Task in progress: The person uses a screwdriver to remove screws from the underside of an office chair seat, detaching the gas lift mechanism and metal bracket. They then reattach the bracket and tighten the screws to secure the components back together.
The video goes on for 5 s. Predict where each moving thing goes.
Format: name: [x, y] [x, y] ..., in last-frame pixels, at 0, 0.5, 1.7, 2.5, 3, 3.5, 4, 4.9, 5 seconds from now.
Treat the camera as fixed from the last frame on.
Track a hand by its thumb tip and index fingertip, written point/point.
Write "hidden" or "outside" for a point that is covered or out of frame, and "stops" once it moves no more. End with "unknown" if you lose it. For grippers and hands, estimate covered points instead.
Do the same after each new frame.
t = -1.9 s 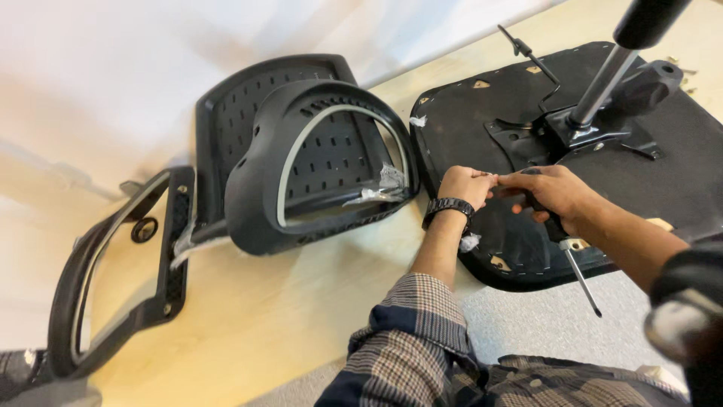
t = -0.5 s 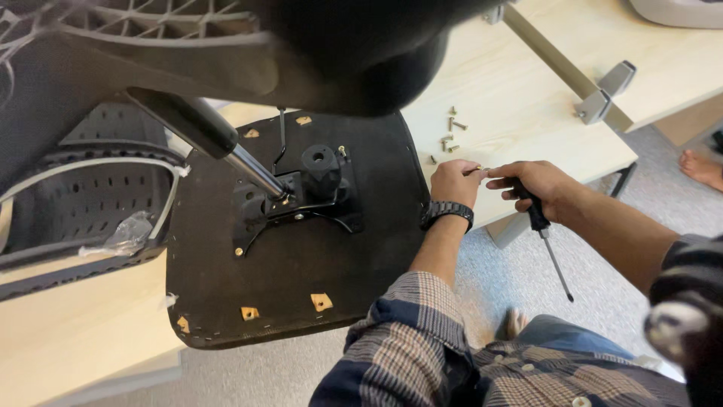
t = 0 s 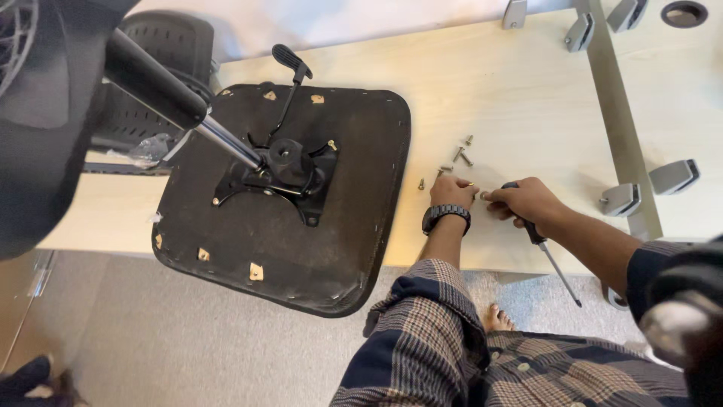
black-handled screwdriver: [539, 240] [554, 233] [373, 122] [368, 131] [415, 133] [414, 130] [405, 130] [412, 125] [412, 126]
chair base with gas lift and metal bracket: [208, 127] [208, 127] [208, 127] [208, 127] [208, 127] [208, 127] [208, 127] [242, 103] [242, 104]
metal screw: [471, 187] [454, 192] [460, 203] stops
metal screw: [332, 145] [332, 145] [352, 126] [350, 127] [352, 133] [348, 129] [339, 130] [344, 126] [347, 126]
flat metal washer: [481, 194] [498, 197] hidden hidden hidden hidden hidden hidden hidden
left hand: [477, 188]/[470, 185] [458, 200]/[450, 202] [312, 166]/[285, 165] [264, 163]/[282, 178] [287, 180]/[301, 195] [304, 179]/[303, 191] [259, 155]/[281, 165] [260, 101]/[269, 119] [260, 102]/[271, 120]
right hand: [486, 196]/[494, 208] [495, 196]/[499, 204] [355, 133]/[361, 126] [357, 136]/[363, 129] [357, 142]/[362, 134] [355, 141]/[361, 133] [350, 140]/[358, 134] [356, 140]/[362, 134] [358, 141]/[365, 134]

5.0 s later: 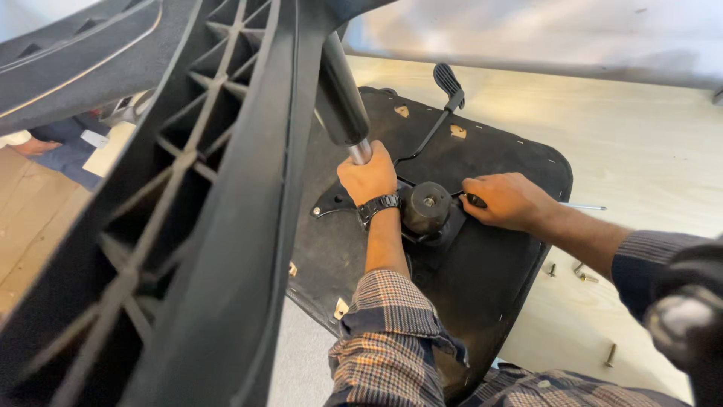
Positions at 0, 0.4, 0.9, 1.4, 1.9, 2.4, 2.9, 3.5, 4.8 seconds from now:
black-handled screwdriver: [533, 203] [538, 181] [537, 158] [535, 182] [527, 164] [532, 162] [477, 143] [471, 148] [518, 163]
chair base with gas lift and metal bracket: [358, 147] [361, 151] [360, 150] [357, 150] [364, 155] [356, 152] [357, 148] [359, 148] [374, 154]
metal screw: [462, 194] [459, 195] [458, 192] [452, 189] [449, 194] [454, 197] [454, 197] [454, 197] [478, 197]
left hand: [373, 144]/[379, 162] [372, 145]/[378, 161] [373, 144]/[378, 160] [367, 144]/[373, 160] [371, 145]/[376, 163] [372, 145]/[376, 162] [374, 142]/[378, 158] [374, 144]/[375, 161] [496, 218]/[474, 188]
right hand: [465, 203]/[474, 195] [466, 202]/[467, 191] [467, 200]/[468, 193] [461, 199]/[472, 194] [463, 202]/[466, 195] [525, 81]/[519, 102] [495, 60]/[488, 97] [483, 74]/[477, 105] [507, 149]/[522, 131]

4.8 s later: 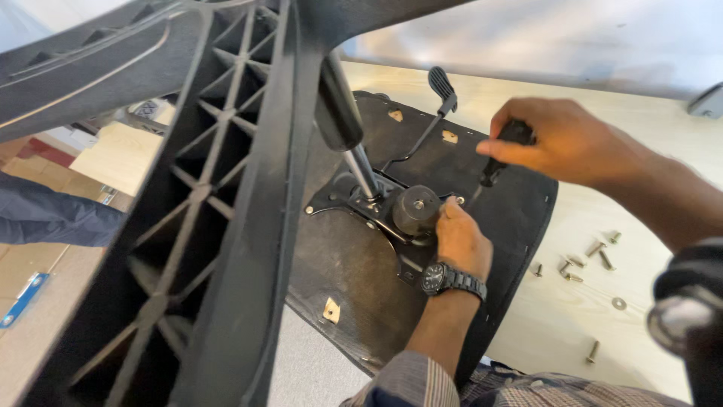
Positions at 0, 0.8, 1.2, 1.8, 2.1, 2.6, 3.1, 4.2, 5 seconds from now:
black-handled screwdriver: [494, 167] [509, 166] [509, 167] [490, 162] [494, 156] stops
left hand: [475, 222]/[455, 192] [463, 200]/[455, 197] [463, 198]/[453, 196] [462, 197]/[454, 193] [464, 196]/[453, 197] [466, 201]/[454, 195] [452, 199]/[448, 191] [460, 193]/[452, 190] [466, 191]/[452, 196]
right hand: [483, 153]/[499, 137] [514, 150]/[529, 137] [512, 153]/[529, 139] [498, 154]/[522, 130] [497, 154]/[495, 122] [512, 154]/[492, 140] [496, 128]/[519, 112] [508, 152]/[489, 133] [487, 138]/[509, 115]

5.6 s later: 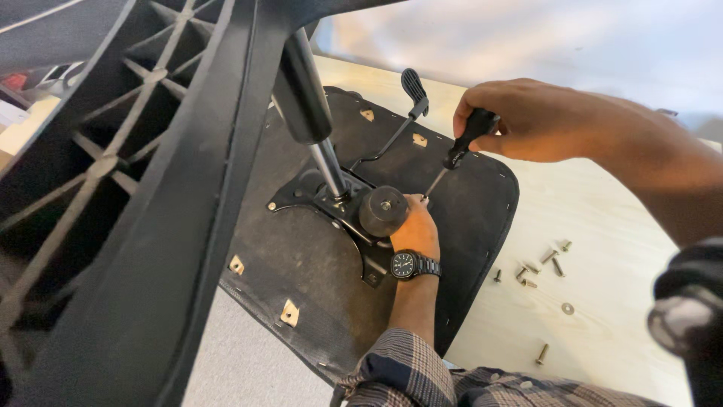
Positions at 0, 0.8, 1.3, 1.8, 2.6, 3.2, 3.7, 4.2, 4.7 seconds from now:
right hand: [463, 149]/[461, 131] [458, 150]/[464, 122] [465, 160]/[460, 142] [459, 161]/[455, 135] [445, 164]/[452, 134] [450, 150]/[444, 112] [443, 151]/[445, 105] [453, 151]/[453, 118] [445, 137]/[460, 99]

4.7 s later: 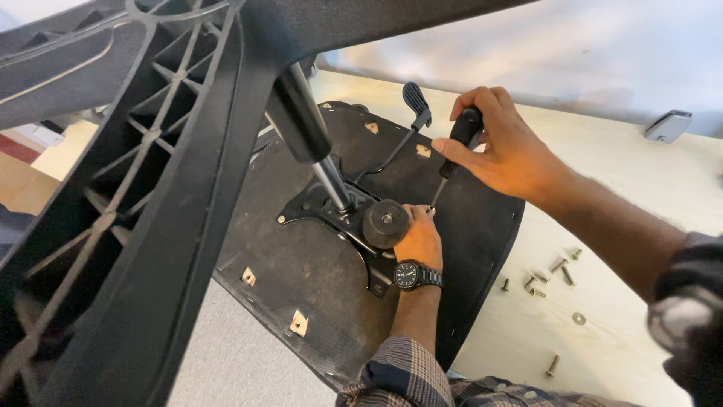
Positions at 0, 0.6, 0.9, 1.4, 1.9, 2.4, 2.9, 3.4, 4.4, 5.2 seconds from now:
black-handled screwdriver: [451, 165] [451, 170] [456, 174] [486, 169] [504, 243] [504, 249] [512, 250] [507, 255] hidden hidden
chair base with gas lift and metal bracket: [322, 163] [322, 163] [322, 163] [322, 163] [322, 163] [322, 163] [322, 163] [322, 163] [293, 150] [279, 151]
left hand: [431, 209]/[426, 209] [434, 210]/[424, 212] [436, 210]/[426, 212] [432, 227]/[425, 228] [440, 206]/[430, 207] [441, 210]/[434, 214] [440, 203]/[437, 209] [428, 250]/[411, 254] [338, 130]/[340, 134] [335, 118]/[336, 124]
right hand: [444, 148]/[458, 111] [449, 161]/[457, 134] [452, 157]/[460, 128] [482, 145]/[494, 117] [471, 199]/[475, 189] [462, 205]/[469, 191] [462, 209]/[466, 192] [464, 215]/[469, 203] [367, 234]/[389, 228] [344, 220]/[396, 199]

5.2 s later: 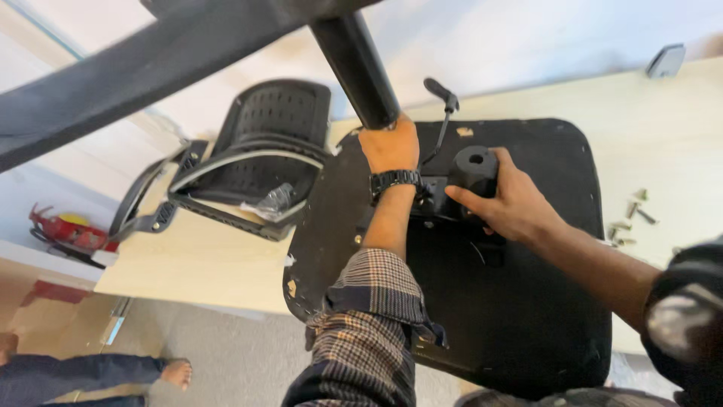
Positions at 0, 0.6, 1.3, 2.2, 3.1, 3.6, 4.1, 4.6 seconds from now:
black-handled screwdriver: hidden hidden [561, 242] [564, 242] [531, 268] [527, 264] [534, 261] [541, 265]
chair base with gas lift and metal bracket: [384, 127] [380, 142] [388, 145] [388, 149] [386, 154] [383, 152] [391, 149] [398, 143]
left hand: [398, 113]/[396, 122] [396, 124]/[397, 133] [402, 130]/[404, 138] [402, 133]/[402, 141] [398, 132]/[398, 139] [397, 134]/[397, 143] [411, 135]/[408, 144] [423, 131]/[424, 142]
right hand: [448, 191]/[484, 163] [464, 214]/[480, 181] [505, 189]/[503, 199] [526, 190]/[515, 198] [493, 207]/[492, 211] [496, 203]/[495, 208] [496, 206]/[491, 215] [496, 206]/[499, 223]

